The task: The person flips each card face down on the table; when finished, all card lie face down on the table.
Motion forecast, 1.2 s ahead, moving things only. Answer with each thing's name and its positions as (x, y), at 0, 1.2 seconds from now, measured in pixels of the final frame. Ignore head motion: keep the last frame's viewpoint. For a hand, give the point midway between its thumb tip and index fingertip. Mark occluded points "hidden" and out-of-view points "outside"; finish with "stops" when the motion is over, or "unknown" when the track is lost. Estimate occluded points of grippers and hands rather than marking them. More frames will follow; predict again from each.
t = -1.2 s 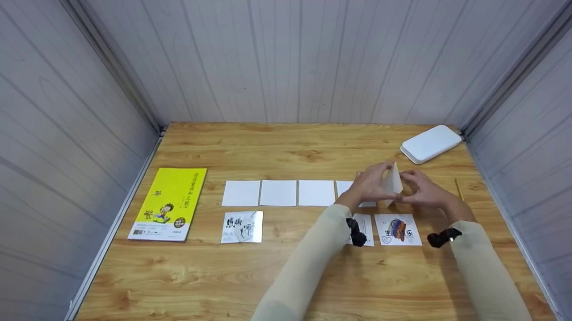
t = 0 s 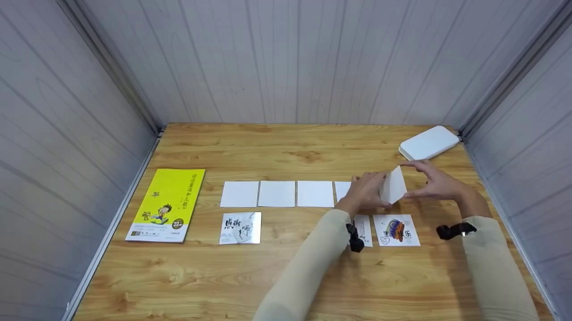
left hand: (389, 187) (381, 199)
right hand: (399, 178) (410, 182)

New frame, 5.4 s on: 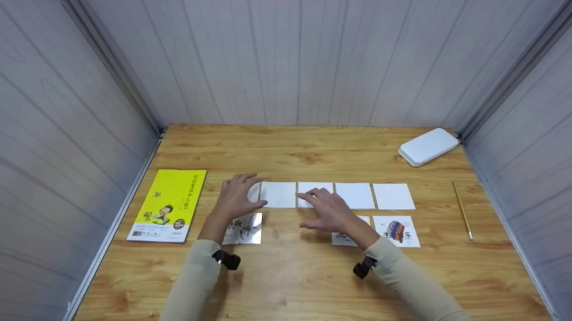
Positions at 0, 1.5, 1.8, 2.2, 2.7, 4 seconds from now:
left hand: (262, 189) (225, 226) (226, 225) (227, 226) (226, 226) (222, 225)
right hand: (295, 208) (252, 230) (252, 230) (252, 228) (253, 227) (248, 230)

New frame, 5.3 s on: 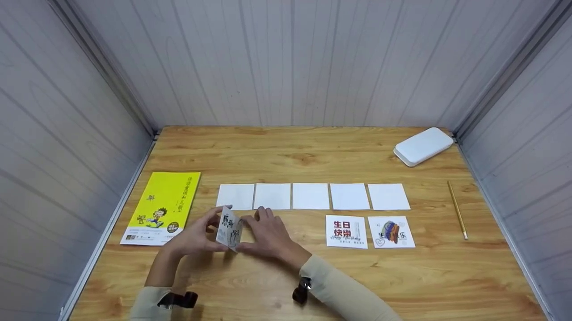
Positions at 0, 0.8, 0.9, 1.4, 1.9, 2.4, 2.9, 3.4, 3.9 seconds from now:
white card with black calligraphy: (229, 229) (233, 230) (235, 231) (240, 230) (240, 230) (236, 233) (231, 235) stops
left hand: (227, 225) (234, 228) (236, 228) (241, 229) (241, 228) (232, 233) (223, 235) stops
right hand: (236, 232) (239, 217) (235, 218) (231, 223) (240, 224) (245, 230) stops

